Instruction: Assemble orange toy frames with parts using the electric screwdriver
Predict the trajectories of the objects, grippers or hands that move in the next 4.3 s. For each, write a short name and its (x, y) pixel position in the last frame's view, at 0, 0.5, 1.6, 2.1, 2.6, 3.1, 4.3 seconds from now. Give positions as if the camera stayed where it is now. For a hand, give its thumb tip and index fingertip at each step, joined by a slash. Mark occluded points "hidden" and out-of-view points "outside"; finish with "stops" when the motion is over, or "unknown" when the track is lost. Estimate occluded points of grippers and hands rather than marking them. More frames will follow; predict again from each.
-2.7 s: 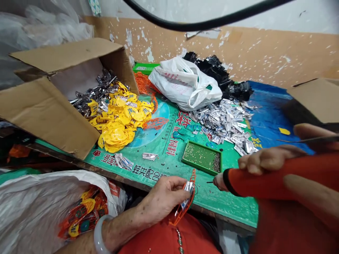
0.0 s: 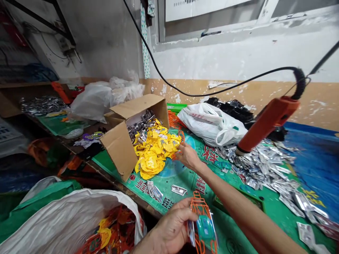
orange toy car frame: (203, 224) (191, 220) (227, 220) (217, 211) (217, 211) (218, 212) (223, 245)
yellow toy car hood: hidden hidden (238, 214) (252, 231) (251, 231) (250, 232) (227, 210)
left hand: (199, 221)/(205, 204) (187, 202)/(190, 194) (224, 228)/(239, 208) (231, 243)/(246, 227) (237, 247)/(246, 229) (238, 251)/(245, 231) (229, 218)/(230, 230)

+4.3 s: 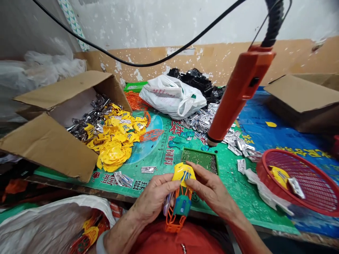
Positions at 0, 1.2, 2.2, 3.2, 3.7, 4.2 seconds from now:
orange toy car frame: (179, 203) (183, 193) (183, 190) (182, 188) (187, 185) (189, 184)
yellow toy car hood: (183, 174) (185, 181) (210, 201) (207, 203) stops
left hand: (182, 180)/(186, 188) (186, 189)/(188, 199) (196, 216)/(206, 200) (199, 218)/(208, 204) (201, 217)/(210, 201) (201, 216)/(210, 201)
right hand: (187, 180)/(182, 164) (190, 188)/(188, 169) (204, 220)/(205, 184) (201, 224)/(206, 186) (198, 218)/(206, 185) (197, 221)/(210, 184)

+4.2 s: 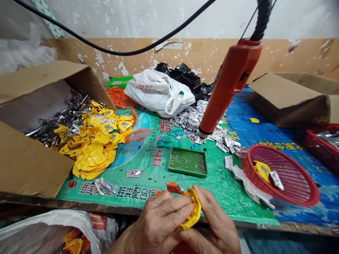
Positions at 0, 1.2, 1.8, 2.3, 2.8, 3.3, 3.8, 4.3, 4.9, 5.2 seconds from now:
orange electric screwdriver: (229, 88) (229, 88) (229, 88) (229, 88) (229, 88) (226, 87) (220, 113) (219, 119) (217, 122) (226, 118)
orange toy car frame: (175, 190) (179, 200) (170, 216) (170, 220) (169, 220) (171, 217) (171, 208) (172, 207) (173, 207) (174, 207)
yellow toy car hood: (192, 209) (182, 191) (177, 186) (177, 187) (177, 187) (179, 186) (176, 180) stops
left hand: (187, 227)/(196, 209) (185, 205)/(193, 201) (176, 183)/(179, 187) (181, 191)/(182, 191) (181, 192)/(185, 192) (182, 189)/(183, 192) (179, 182)/(179, 184) (178, 180)/(180, 184) stops
right hand: (184, 230)/(196, 190) (186, 199)/(184, 177) (179, 186)/(178, 193) (180, 190)/(178, 183) (178, 196)/(177, 177) (213, 114)/(226, 94) (196, 127)/(202, 123) (196, 131)/(202, 130) (195, 133)/(200, 132) (198, 130)/(203, 130)

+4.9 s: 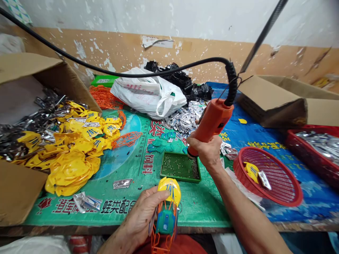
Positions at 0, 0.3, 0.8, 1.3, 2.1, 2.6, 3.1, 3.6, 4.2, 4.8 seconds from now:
orange electric screwdriver: (210, 127) (218, 123) (247, 149) (238, 150) (237, 161) (240, 125) (219, 126) (218, 128) (233, 125) (243, 170)
orange toy car frame: (165, 223) (167, 222) (168, 226) (167, 226) (168, 230) (168, 229) (168, 227) (169, 227) (167, 226) (167, 225)
left hand: (172, 191)/(174, 194) (173, 191)/(174, 192) (175, 193)/(177, 192) (176, 194)/(176, 196) (176, 197)/(177, 196) (176, 196)/(177, 200) (176, 195)/(177, 200) (177, 194)/(178, 201) (174, 194)/(176, 196) (172, 191)/(173, 191)
right hand: (187, 138)/(193, 137) (190, 136)/(196, 135) (190, 169)/(196, 164) (178, 173)/(183, 164) (175, 178)/(182, 160) (199, 139)/(205, 139) (193, 138)/(197, 138) (192, 139)/(196, 139) (198, 137)/(204, 136) (199, 185)/(210, 141)

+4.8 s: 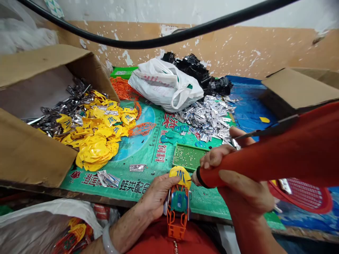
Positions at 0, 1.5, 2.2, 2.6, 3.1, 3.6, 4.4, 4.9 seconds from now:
orange electric screwdriver: (275, 154) (269, 165) (306, 149) (256, 118) (239, 121) (237, 123) (239, 123) (293, 136)
orange toy car frame: (178, 207) (177, 207) (178, 213) (178, 215) (179, 212) (180, 215) (180, 213) (181, 210)
yellow toy car hood: (180, 177) (178, 179) (181, 182) (183, 185) (183, 184) (185, 186) (186, 185) (187, 182)
left hand: (184, 178)/(185, 179) (183, 180)/(182, 180) (185, 183)/(184, 186) (186, 185)/(187, 190) (187, 185)/(188, 190) (188, 186)/(189, 192) (182, 185)/(185, 189) (183, 181)/(185, 184)
right hand: (221, 168)/(233, 130) (195, 176)/(209, 151) (223, 166)/(235, 143) (216, 131)/(222, 131) (210, 131)/(215, 131) (208, 132)/(214, 132) (211, 132)/(216, 132) (226, 152)/(231, 149)

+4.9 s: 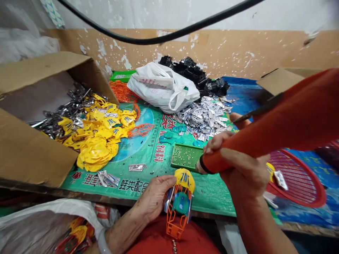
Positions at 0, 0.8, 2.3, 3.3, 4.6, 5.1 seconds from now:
orange electric screwdriver: (275, 131) (255, 139) (297, 141) (215, 87) stops
orange toy car frame: (179, 206) (178, 208) (175, 213) (180, 193) (173, 194) (177, 203)
yellow toy car hood: (184, 180) (184, 182) (183, 185) (174, 168) (159, 173) (159, 184)
left hand: (180, 178)/(182, 181) (180, 181)/(179, 188) (176, 184)/(178, 187) (169, 173)/(171, 169) (157, 175)/(165, 169) (158, 185)/(161, 183)
right hand: (216, 147)/(221, 144) (192, 166)/(200, 157) (218, 162)/(224, 161) (184, 198)/(188, 178) (182, 215)/(183, 192) unknown

